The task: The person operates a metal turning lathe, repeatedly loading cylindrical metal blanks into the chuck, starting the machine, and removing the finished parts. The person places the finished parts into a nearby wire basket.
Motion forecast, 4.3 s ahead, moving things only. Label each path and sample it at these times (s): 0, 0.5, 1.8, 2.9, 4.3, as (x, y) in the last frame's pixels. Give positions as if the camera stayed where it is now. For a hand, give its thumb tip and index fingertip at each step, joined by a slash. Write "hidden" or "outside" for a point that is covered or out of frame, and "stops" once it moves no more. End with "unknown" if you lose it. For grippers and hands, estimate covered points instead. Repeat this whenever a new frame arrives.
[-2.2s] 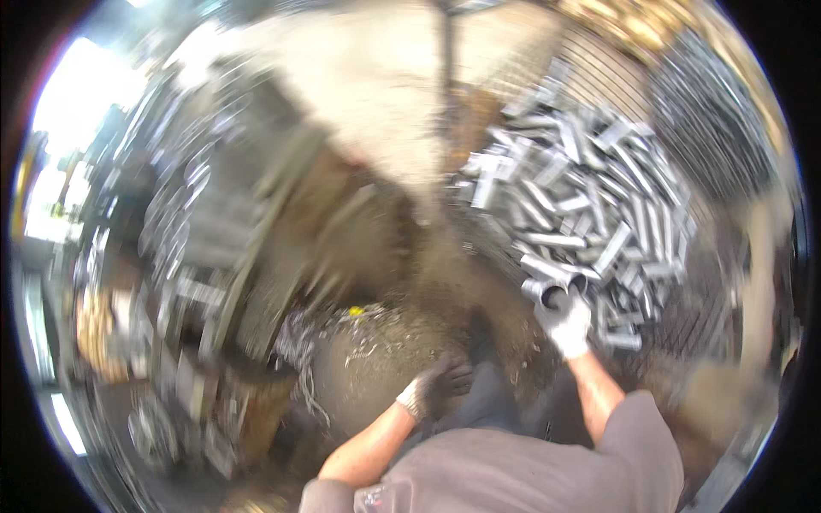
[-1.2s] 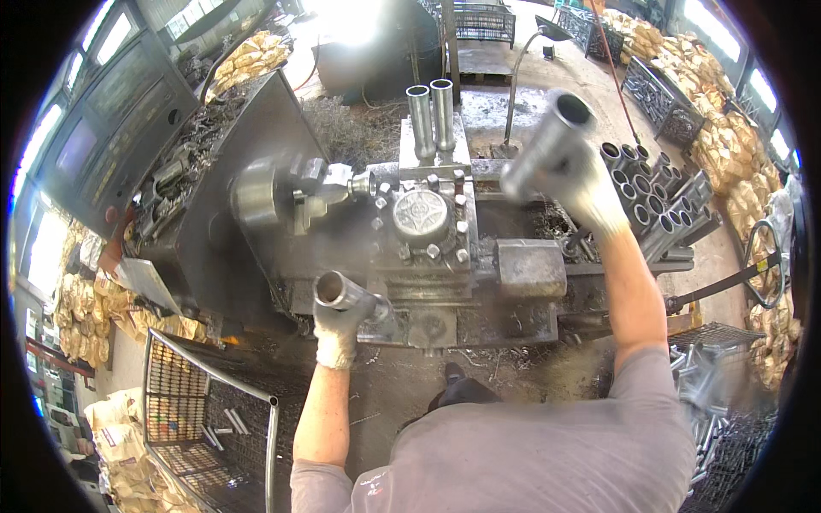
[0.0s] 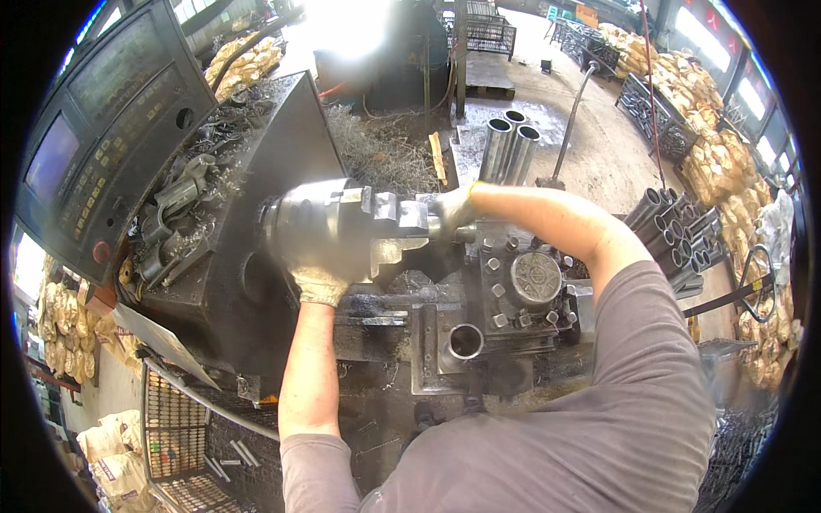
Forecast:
flared steel tube: (459, 346) (459, 346) (431, 337) (404, 366) (425, 225)
flared steel tube: (425, 215) (569, 153) (532, 383) stops
split steel clamping sleeve: (410, 215) (561, 158) (432, 388) (413, 381) (403, 228)
left hand: (345, 237)/(319, 200) (340, 237)/(320, 200) (454, 333)/(428, 303) (348, 383)/(393, 323) (243, 402)/(257, 408)
right hand: (447, 246)/(443, 228) (559, 188)/(575, 143) (511, 399)/(522, 378) (390, 410)/(415, 353) (443, 245)/(439, 215)

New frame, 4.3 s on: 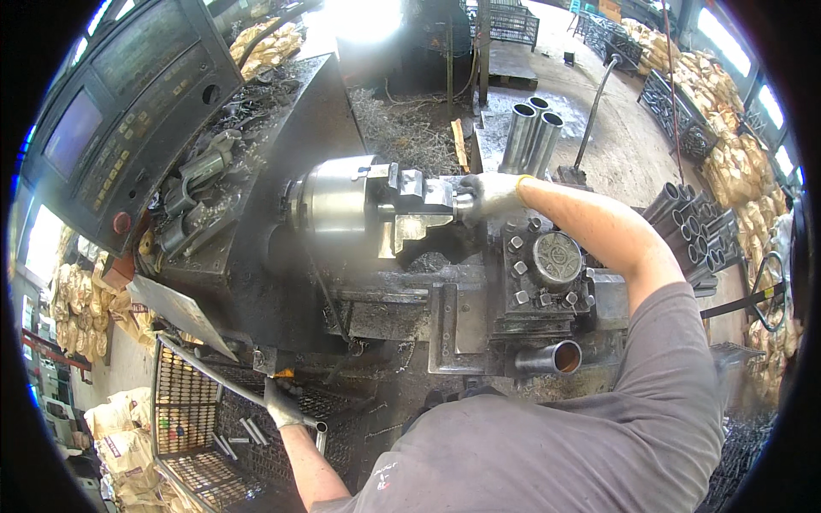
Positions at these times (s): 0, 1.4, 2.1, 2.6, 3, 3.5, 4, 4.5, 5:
flared steel tube: (452, 203) (492, 249) hidden hidden hidden hidden hidden hidden hidden
flared steel tube: (548, 359) (548, 359) outside outside hidden hidden hidden hidden hidden
left hand: (263, 374)/(277, 381) (397, 474)/(394, 468) outside outside outside unknown
right hand: (468, 223)/(465, 194) (545, 390)/(599, 321) outside outside outside outside unknown

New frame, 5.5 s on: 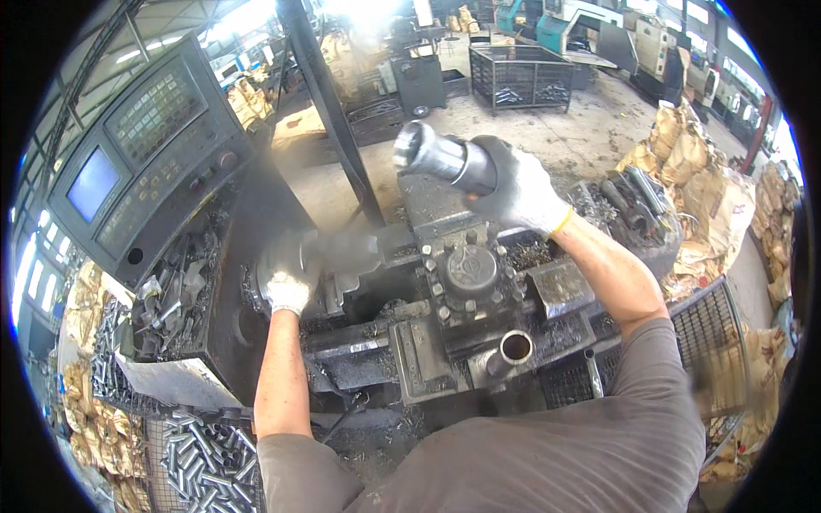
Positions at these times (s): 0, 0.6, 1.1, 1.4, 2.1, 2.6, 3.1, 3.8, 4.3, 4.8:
flared steel tube: (505, 355) (505, 355) (505, 355) (432, 410) (385, 348) (401, 248) (381, 256) (389, 255) (389, 255) hidden
flared steel tube: (444, 159) (415, 387) hidden hidden hidden hidden hidden hidden hidden hidden
split steel clamping sleeve: (470, 168) (430, 382) (415, 382) (411, 400) (393, 347) (396, 251) (364, 264) hidden hidden hidden
left hand: (314, 264)/(294, 232) (409, 360)/(418, 355) (378, 370)/(405, 374) (387, 381)/(418, 383) (372, 327)/(394, 320) (340, 417)/(339, 413) (269, 447)/(284, 450) (231, 296)/(207, 275) (301, 297)/(285, 282) outside
right hand: (469, 201)/(474, 151) (435, 407)/(451, 385) (576, 379)/(592, 347) (443, 406)/(432, 374) (381, 379)/(388, 340) (431, 258)/(422, 240) (407, 268)/(402, 250) (468, 373)/(458, 358) (457, 413)/(448, 398) outside

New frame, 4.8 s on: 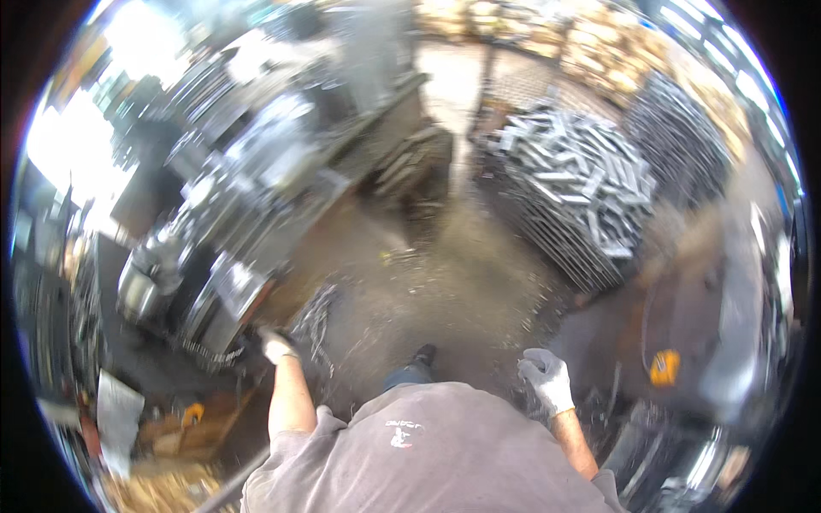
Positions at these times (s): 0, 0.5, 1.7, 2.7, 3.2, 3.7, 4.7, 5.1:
flared steel tube: hidden hidden hidden (383, 344) (254, 348) (179, 271) stops
flared steel tube: hidden hidden hidden (509, 163) (270, 202) (236, 249) (215, 229) (215, 229)
left hand: (257, 338)/(262, 338) (205, 446)/(196, 448) (507, 172)/(499, 165) (399, 356)/(382, 379) (281, 351)/(271, 364) (223, 279)/(205, 278) (227, 361)/(222, 377) (207, 354)/(208, 361)
right hand: (517, 366)/(520, 355) (421, 309)/(422, 300) (557, 171)/(562, 170) (519, 173)/(516, 166) (283, 185)/(265, 173) (243, 243)/(230, 242) (187, 197)/(174, 205) (159, 214)/(150, 209)

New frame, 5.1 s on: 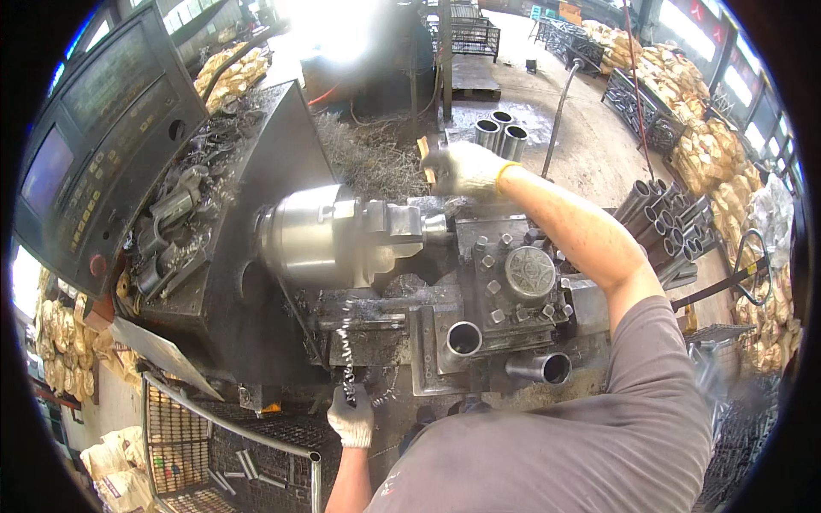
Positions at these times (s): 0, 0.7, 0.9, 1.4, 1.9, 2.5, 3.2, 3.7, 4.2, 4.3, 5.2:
flared steel tube: (435, 224) (453, 224) (469, 196) (426, 393) (584, 403) (606, 304) stops
flared steel tube: (458, 346) (458, 346) (458, 346) (458, 346) (458, 346) (401, 349) (382, 319) (443, 223) (432, 223) (433, 219) (439, 226)
split steel clamping sleeve: hidden (440, 227) (481, 191) (434, 392) (426, 386) (428, 379) (394, 319) (436, 224) hidden hidden hidden
left hand: (360, 377)/(352, 378) (340, 220)/(314, 198) (348, 226)/(319, 203) (417, 368)/(419, 357) (412, 382)/(402, 358) (364, 328)/(372, 314) (338, 335)/(357, 290) (319, 405)/(321, 397) (252, 409)/(264, 416) (252, 407)/(265, 412) (179, 290)/(163, 273)
right hand: (445, 196)/(432, 168) (482, 232)/(482, 219) (502, 219)/(510, 197) (434, 424)/(440, 408) (557, 395)/(556, 378) (559, 386)/(557, 372) (385, 364)/(403, 319) (467, 244)/(463, 223) (442, 250)/(444, 239) (433, 245)/(436, 231) (640, 354)/(644, 341)

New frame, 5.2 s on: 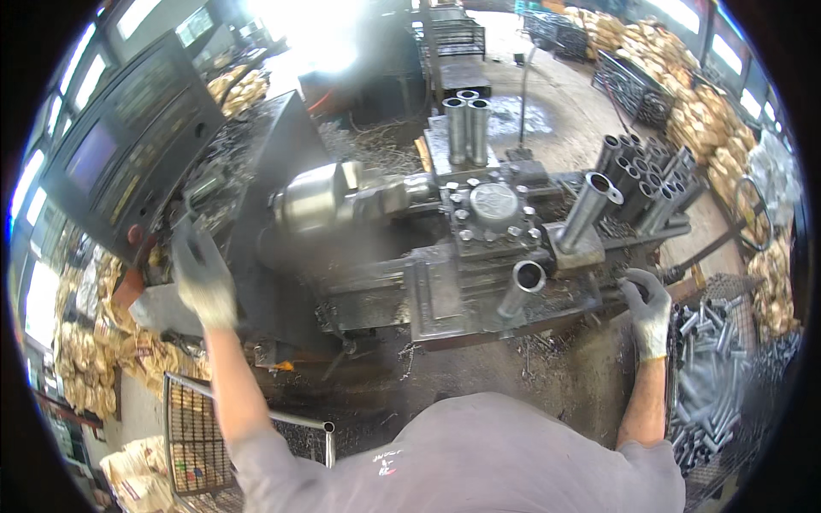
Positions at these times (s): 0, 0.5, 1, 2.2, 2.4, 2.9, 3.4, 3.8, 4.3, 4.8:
flared steel tube: (585, 213) (577, 204) outside hidden hidden hidden hidden hidden hidden hidden
left hand: (203, 241)/(190, 229) (403, 470)/(400, 472) outside outside unknown
right hand: (625, 283)/(628, 272) (560, 209)/(573, 200) outside unknown

